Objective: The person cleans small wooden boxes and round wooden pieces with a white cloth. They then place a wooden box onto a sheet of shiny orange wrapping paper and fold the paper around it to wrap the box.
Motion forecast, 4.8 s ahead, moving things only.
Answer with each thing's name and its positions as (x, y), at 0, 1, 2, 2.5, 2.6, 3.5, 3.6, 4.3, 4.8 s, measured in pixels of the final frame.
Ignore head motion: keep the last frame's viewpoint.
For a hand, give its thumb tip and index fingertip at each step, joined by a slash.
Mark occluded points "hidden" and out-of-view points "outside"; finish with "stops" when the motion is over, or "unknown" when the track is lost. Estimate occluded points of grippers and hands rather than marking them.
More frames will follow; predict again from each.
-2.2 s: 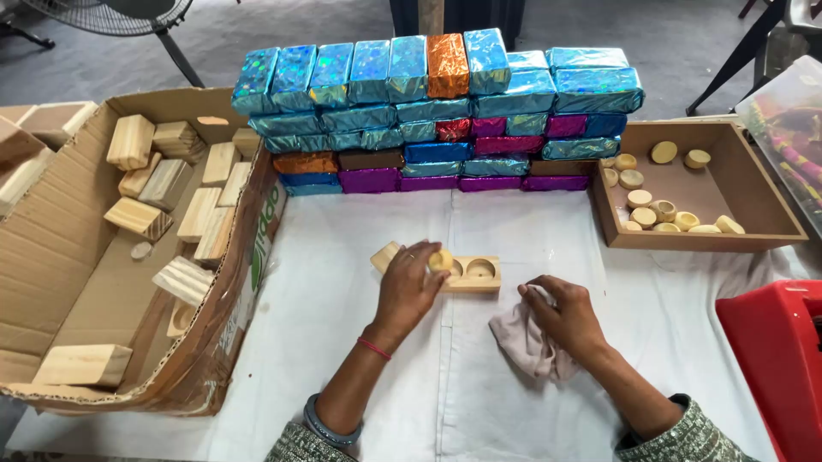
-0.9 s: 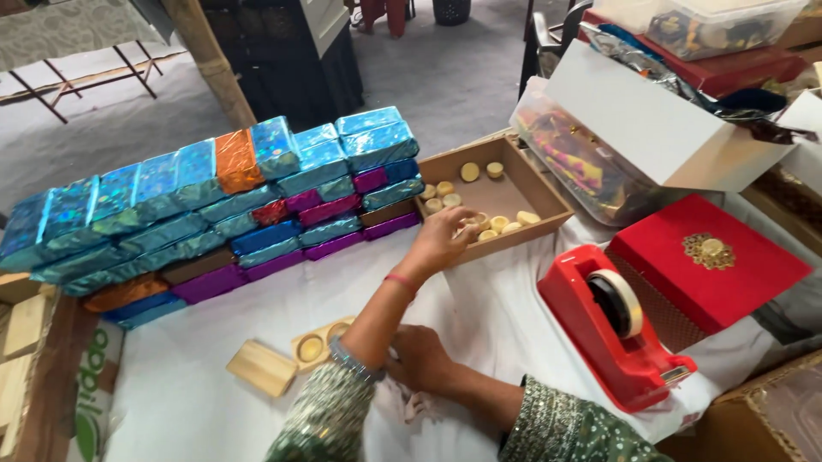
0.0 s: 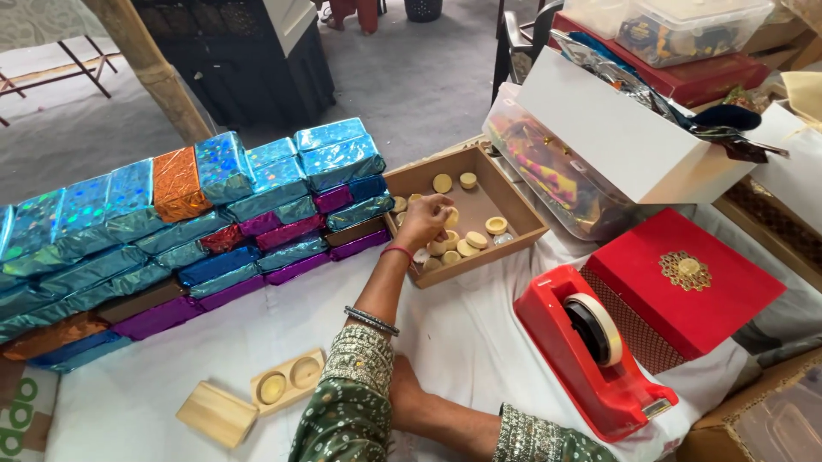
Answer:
small round wooden cup: (448, 216) (447, 242) (315, 429) (317, 443) (313, 441) (325, 433) stops
left hand: (450, 208)/(453, 203) (444, 257)/(451, 228) (314, 453)/(324, 408) (323, 461)/(314, 422) (321, 460)/(310, 419) (314, 437)/(340, 428) (314, 443)/(334, 417) (319, 443)/(335, 415) (318, 454)/(339, 427)
right hand: (440, 412)/(435, 396) (337, 410)/(340, 395) (337, 432)/(323, 417) (348, 424)/(337, 413) (346, 422)/(332, 426) (328, 443)/(309, 419) (331, 440)/(312, 412) (333, 436)/(308, 416) (335, 438)/(314, 420)

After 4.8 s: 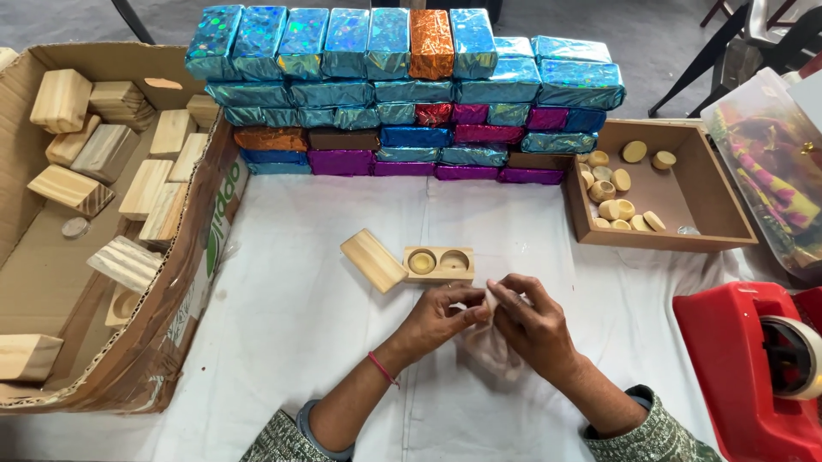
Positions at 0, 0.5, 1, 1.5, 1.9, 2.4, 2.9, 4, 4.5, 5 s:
small round wooden cup: (487, 300) (486, 304) (485, 304) (481, 302) (482, 301) (472, 288) (476, 292) (470, 286) (470, 290) (477, 299)
left hand: (484, 311)/(494, 302) (483, 309)/(497, 300) (481, 310)/(493, 296) (484, 316)/(495, 294) (479, 313)/(492, 289) (474, 304)/(484, 286) (476, 305)/(486, 286) (474, 301)/(463, 271) (473, 308)/(467, 278) (478, 316)/(479, 284)
right hand: (492, 307)/(487, 283) (492, 305)/(487, 283) (496, 301)/(491, 280) (494, 303)/(491, 278) (495, 302)/(493, 277) (499, 300)/(494, 279) (489, 308)/(484, 293) (489, 308)/(479, 288) (490, 311)/(482, 305) (496, 308)/(493, 299)

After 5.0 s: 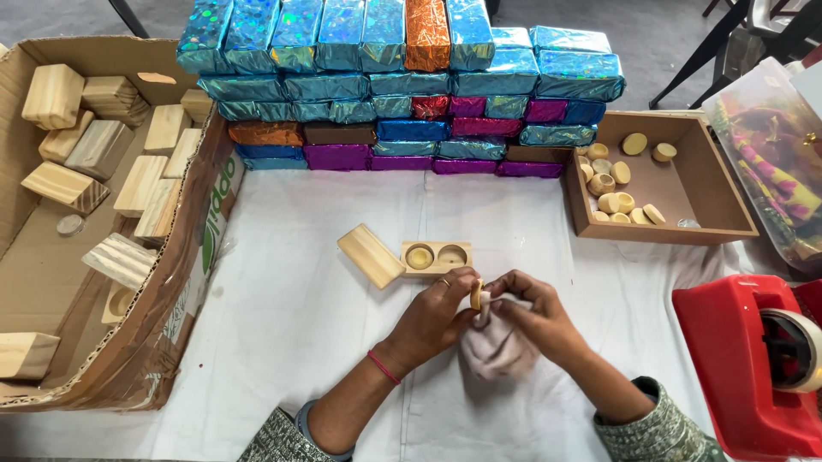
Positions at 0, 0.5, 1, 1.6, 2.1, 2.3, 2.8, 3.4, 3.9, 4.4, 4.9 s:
small round wooden cup: (477, 295) (472, 283) (474, 277) (486, 283) (474, 282) (471, 286) (480, 286) (481, 290) (485, 288) (484, 294) (475, 284)
white cloth: (496, 346) (484, 333) (484, 332) (492, 324) (478, 334) (488, 326) (489, 335) (480, 330) (484, 329) stops
left hand: (478, 312)/(478, 280) (464, 277)/(481, 282) (461, 277)/(479, 280) (474, 288)/(487, 283) (471, 282)/(485, 264) (455, 272)/(485, 274) (481, 296)/(485, 260) (479, 298)/(489, 285) (483, 301)/(488, 287) (485, 308)/(492, 284) (477, 301)/(479, 273)
right hand: (495, 304)/(492, 295) (491, 299)/(487, 283) (485, 304)/(477, 293) (504, 284)/(495, 264) (485, 307)/(481, 285) (500, 295)/(495, 276) (495, 301)/(496, 286) (490, 298)/(480, 272) (498, 292)/(493, 263) (497, 298)/(487, 268) (497, 299)/(490, 277)

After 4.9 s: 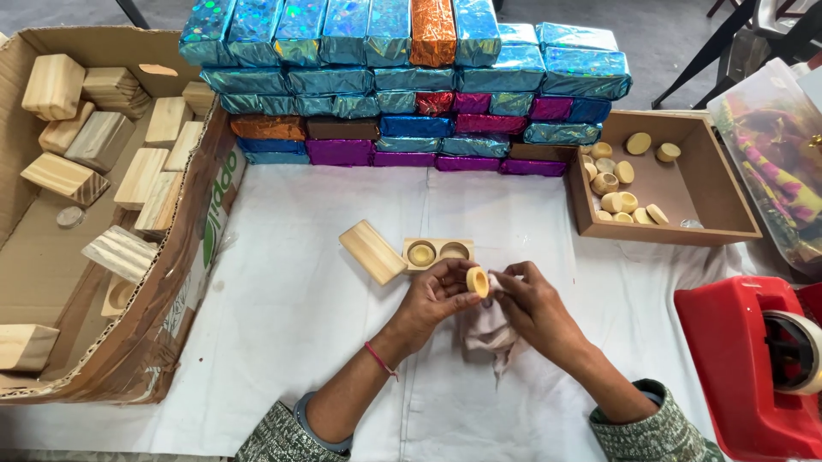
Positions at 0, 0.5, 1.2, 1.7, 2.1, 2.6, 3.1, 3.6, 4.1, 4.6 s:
small round wooden cup: (477, 282) (479, 287) (480, 294) (486, 291) (487, 295) (486, 296) (475, 281) (476, 286) (467, 274) (486, 289)
left hand: (478, 299)/(480, 271) (486, 306)/(484, 277) (484, 309)/(486, 278) (481, 302)/(486, 283) (485, 305)/(490, 284) (488, 310)/(496, 279) (474, 290)/(482, 270) (481, 303)/(486, 273) (466, 283)/(465, 266) (486, 306)/(487, 296)
right hand: (499, 297)/(492, 275) (495, 300)/(481, 279) (492, 296)/(485, 268) (497, 296)/(493, 268) (495, 299)/(490, 271) (499, 298)/(490, 266) (505, 290)/(500, 260) (492, 299)/(481, 281) (505, 283)/(503, 270) (500, 284)/(494, 267)

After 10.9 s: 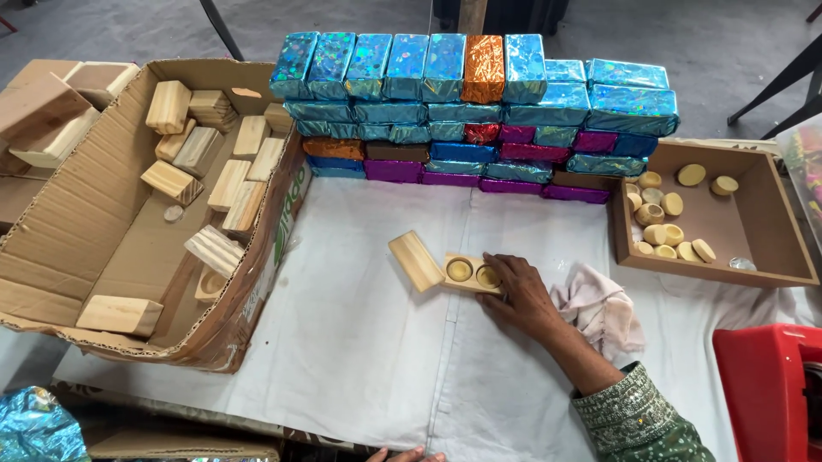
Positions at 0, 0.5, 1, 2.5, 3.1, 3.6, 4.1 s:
wooden box with swivel lid: (469, 273) (469, 273) (469, 273) (466, 281) (466, 282) (469, 285) (447, 284)
white cloth: (600, 307) (600, 307) (600, 307) (600, 307) (566, 306) (523, 257) (451, 279)
right hand: (480, 299)/(487, 257) (481, 299)/(488, 257) (479, 300)/(486, 258) (482, 304)/(484, 262) (551, 306)/(567, 264) (525, 270)/(525, 248) (456, 277)/(455, 255)

